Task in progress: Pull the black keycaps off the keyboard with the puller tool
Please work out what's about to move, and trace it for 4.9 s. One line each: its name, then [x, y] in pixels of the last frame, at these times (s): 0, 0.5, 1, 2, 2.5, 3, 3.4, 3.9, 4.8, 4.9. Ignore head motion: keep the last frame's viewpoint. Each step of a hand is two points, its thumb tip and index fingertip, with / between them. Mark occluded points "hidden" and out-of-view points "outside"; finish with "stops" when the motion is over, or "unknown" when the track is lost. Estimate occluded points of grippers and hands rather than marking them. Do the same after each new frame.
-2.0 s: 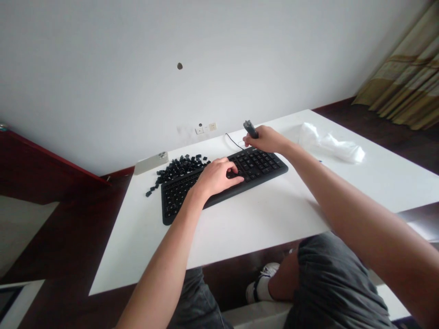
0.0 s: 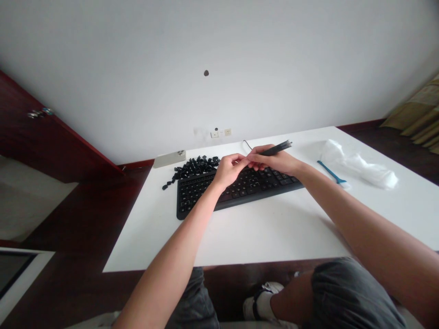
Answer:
black keycap puller tool: [272, 151] [270, 156] [257, 165] [253, 181] [253, 198] [243, 181] [243, 174] [242, 173] [241, 179] [238, 178]
left hand: [253, 158]/[250, 165] [242, 177]/[240, 180] [237, 198]/[233, 195] [234, 197]/[232, 194] [237, 200]/[231, 193] [237, 197]/[235, 192] [234, 197]/[235, 194] [234, 197]/[236, 192] [244, 196]/[238, 189] [244, 195]/[239, 189]
right hand: [247, 158]/[250, 164] [250, 167]/[260, 172] [243, 176]/[254, 179] [242, 186]/[244, 191] [244, 191]/[245, 197] [240, 187]/[249, 193] [242, 188]/[250, 194] [241, 189]/[250, 196] [239, 187]/[242, 192] [239, 187]/[242, 192]

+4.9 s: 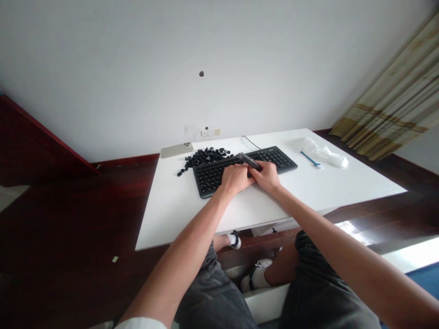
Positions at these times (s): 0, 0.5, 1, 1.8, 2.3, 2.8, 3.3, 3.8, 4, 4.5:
black keycap puller tool: [250, 163] [250, 166] [269, 160] [270, 166] [265, 173] [262, 163] [261, 160] [261, 162] stops
left hand: [255, 176]/[248, 173] [252, 175]/[255, 163] unknown
right hand: [252, 170]/[254, 174] [249, 170]/[251, 174] [263, 156]/[266, 167] [263, 161]/[267, 168] [260, 167]/[265, 172] [257, 168]/[263, 171] [252, 166]/[261, 171] [252, 166]/[259, 172] [253, 166]/[262, 173] [253, 169]/[265, 176]

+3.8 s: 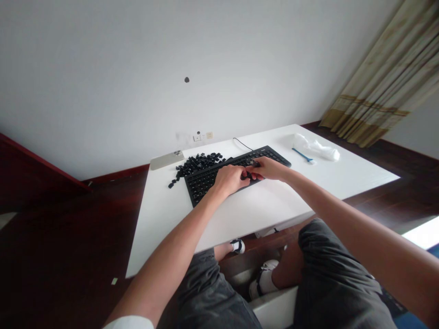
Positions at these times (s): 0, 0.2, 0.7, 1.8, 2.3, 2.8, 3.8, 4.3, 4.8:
black keycap puller tool: [253, 164] [254, 165] [256, 164] [251, 175] [257, 161] [252, 165] hidden hidden [280, 162]
right hand: [244, 169]/[252, 175] [245, 169]/[255, 175] [245, 172]/[259, 178] [253, 173]/[257, 176] [256, 167]/[260, 172] [254, 168]/[257, 171] unknown

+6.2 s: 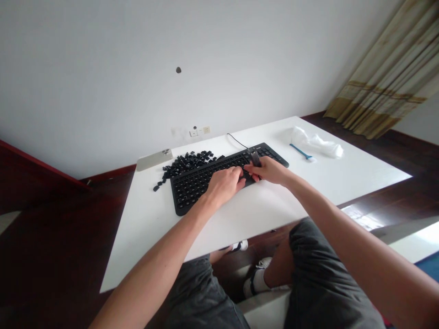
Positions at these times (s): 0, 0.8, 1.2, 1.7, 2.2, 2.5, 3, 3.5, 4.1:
black keycap puller tool: [256, 161] [251, 168] [253, 166] [251, 172] [251, 171] [258, 174] [262, 166] [267, 168] [269, 164]
left hand: [243, 180]/[241, 177] [246, 178]/[244, 177] [249, 179]/[246, 175] [250, 178]/[249, 164] [250, 177]/[249, 164] [250, 175]/[250, 165] [250, 181]/[246, 176] stops
right hand: [245, 168]/[257, 179] [249, 172]/[253, 177] [249, 171]/[253, 177] [251, 173]/[253, 177] [251, 172]/[253, 176] [254, 168]/[259, 176] [257, 160]/[262, 173] stops

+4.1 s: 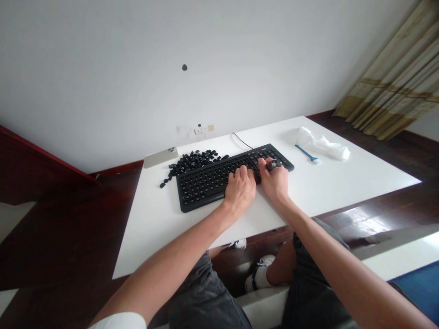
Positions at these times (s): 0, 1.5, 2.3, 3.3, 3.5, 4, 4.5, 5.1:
black keycap puller tool: [273, 164] [266, 165] [256, 167] [269, 167] [266, 170] [285, 170] [288, 171] [273, 124]
black keycap: hidden hidden hidden [226, 155] [203, 151] hidden hidden hidden
left hand: [249, 177]/[248, 177] [246, 180]/[245, 179] [245, 178]/[245, 175] [226, 157]/[228, 156] [204, 154]/[205, 151] [245, 159]/[244, 160] [253, 161]/[242, 172] [256, 186]/[245, 157]
right hand: [261, 159]/[265, 172] [261, 160]/[265, 171] [253, 170]/[254, 175] [259, 160]/[263, 171] [256, 159]/[259, 170] [264, 155]/[259, 171] [267, 156]/[260, 167] [259, 120]/[263, 120]

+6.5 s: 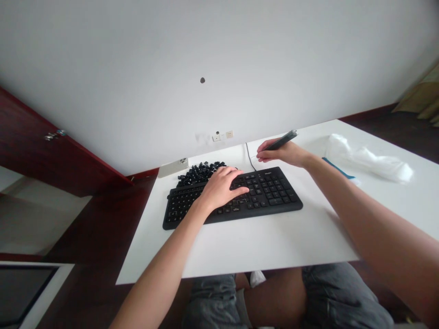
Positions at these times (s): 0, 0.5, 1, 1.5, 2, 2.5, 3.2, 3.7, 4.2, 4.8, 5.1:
black keycap puller tool: [279, 143] [264, 151] [260, 153] [255, 159] [250, 164] [246, 164] [242, 160] [246, 157] [251, 153] [252, 154] [247, 158]
left hand: [250, 189]/[245, 173] [261, 198]/[251, 177] [260, 197]/[249, 178] [252, 187]/[247, 177] [243, 180]/[248, 177] [244, 178]/[248, 175] [248, 179]/[248, 175] [250, 177]/[247, 172] [256, 173]/[253, 172] [247, 178]/[248, 177] [246, 177]/[243, 180]
right hand: [257, 157]/[259, 154] [251, 165]/[249, 165] [252, 167]/[251, 170] [253, 172]/[257, 178] [253, 173]/[256, 177] [252, 173]/[248, 173] [241, 167]/[247, 171] [238, 165]/[252, 174] [242, 161]/[254, 169] [243, 160]/[255, 169] [244, 166]/[248, 173]

